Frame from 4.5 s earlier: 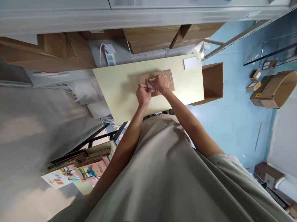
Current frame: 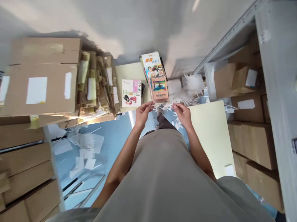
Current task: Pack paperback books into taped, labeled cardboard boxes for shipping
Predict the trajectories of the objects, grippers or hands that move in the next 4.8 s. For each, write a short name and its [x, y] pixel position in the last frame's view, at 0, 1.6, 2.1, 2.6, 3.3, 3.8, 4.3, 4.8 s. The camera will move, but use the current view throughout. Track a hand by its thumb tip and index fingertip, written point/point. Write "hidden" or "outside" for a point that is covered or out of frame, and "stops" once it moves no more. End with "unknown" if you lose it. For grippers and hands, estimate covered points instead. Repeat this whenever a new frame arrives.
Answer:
pink and grey paperback book: hidden hidden hidden hidden [106, 61] [169, 91] [216, 128] [243, 146]
white and orange paperback book: [153, 65] [152, 66] [153, 66] [161, 62] [155, 68] stops
left hand: [152, 104]/[154, 103] [150, 73]/[150, 71] [150, 68]/[148, 69] unknown
right hand: [174, 105]/[171, 104] [157, 70]/[162, 69] unknown

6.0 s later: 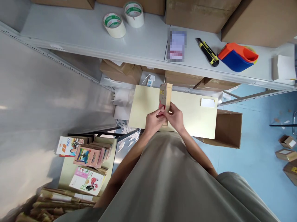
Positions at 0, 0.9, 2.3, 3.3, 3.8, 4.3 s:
pink and grey paperback book: [165, 102] [162, 102] [162, 100] [172, 103] [155, 103] [150, 110]
left hand: [169, 115]/[166, 108] [151, 103]/[150, 102] [153, 105]/[150, 112] [172, 119]/[180, 115] [154, 103]/[154, 102] [146, 110]/[146, 110]
right hand: [160, 109]/[162, 103] [173, 106]/[169, 102] [175, 102]/[174, 104] [161, 107]/[159, 107] [157, 110]/[159, 109] [151, 114]/[153, 114]

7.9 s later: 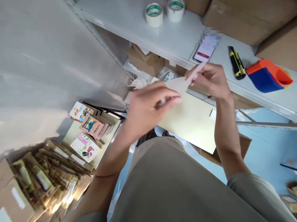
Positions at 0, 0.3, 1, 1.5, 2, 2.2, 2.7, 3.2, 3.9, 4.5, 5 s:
pink and grey paperback book: [156, 94] [156, 94] [156, 94] [156, 94] [156, 94] [156, 95] [159, 86] [180, 97] [181, 118] [179, 118] [183, 118]
white foam wrapping sheet: [176, 85] [179, 109] [177, 117] [168, 113] [164, 112] [164, 112] [165, 114] [174, 119] [168, 111] [168, 112] [174, 112]
left hand: [181, 99]/[181, 102] [212, 123]/[213, 125] [166, 114]/[167, 108] [159, 116]/[159, 105] [153, 97]/[154, 94] [155, 93]/[152, 88] [160, 84]/[156, 82] [177, 94]/[171, 92] [178, 111]/[174, 112] [175, 111]/[173, 113] [178, 111]/[176, 112]
right hand: [191, 75]/[188, 76] [220, 110]/[210, 108] [197, 125]/[199, 124] [180, 119]/[179, 119] [158, 109]/[158, 114] [157, 110]/[158, 115] [159, 109]/[159, 117] [184, 115]/[181, 117] [184, 121]/[182, 120] [199, 127]/[197, 130] [201, 124]/[199, 127]

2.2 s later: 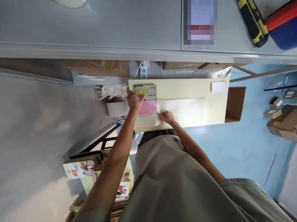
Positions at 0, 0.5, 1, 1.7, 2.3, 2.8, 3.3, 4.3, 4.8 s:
pink and grey paperback book: [146, 99] [147, 91] [185, 101] [186, 111] [182, 110] [185, 108] stops
white foam wrapping sheet: [166, 113] [167, 113] [181, 116] [171, 112] [171, 112] [178, 113] [163, 112] [164, 113] [162, 112]
left hand: [143, 96]/[134, 92] [145, 87]/[138, 87] [181, 99]/[170, 96] [181, 105]/[175, 107] [176, 105]/[174, 108] [178, 103]/[176, 104] [182, 113]/[182, 113] [189, 114]/[186, 110] [190, 120]/[189, 110]
right hand: [157, 114]/[162, 119] [157, 112]/[163, 120] [188, 106]/[185, 108] [191, 111]/[186, 109] [204, 106]/[203, 110] [208, 106]/[206, 108] [183, 108]/[180, 104] [188, 101]/[193, 102] [189, 106]/[184, 100]

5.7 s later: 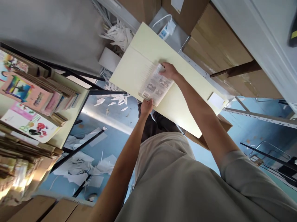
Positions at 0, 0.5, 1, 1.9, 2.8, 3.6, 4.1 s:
white foam wrapping sheet: [141, 74] [142, 77] [142, 81] stops
yellow and black utility knife: hidden hidden outside [256, 49] [150, 71] [146, 75] [130, 95]
left hand: [154, 97]/[153, 100] [152, 99]/[150, 103] [213, 63]/[214, 68] [150, 75]/[152, 74] [140, 71]/[151, 70] [141, 71]/[151, 70] [143, 72]/[151, 70]
right hand: [156, 71]/[160, 70] [159, 81]/[162, 71] [234, 68]/[230, 64] [244, 61]/[249, 54] [147, 77]/[154, 73] [145, 83]/[150, 79] [131, 101]/[129, 100]

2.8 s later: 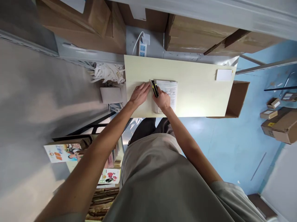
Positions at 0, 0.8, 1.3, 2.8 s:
yellow and black utility knife: [155, 89] [154, 94] [153, 118] outside
left hand: [146, 93]/[153, 86] [148, 93]/[153, 86] [148, 92]/[153, 85] [203, 62]/[207, 44]
right hand: [155, 94]/[157, 87] [157, 101]/[157, 93] [156, 122]/[153, 121] outside

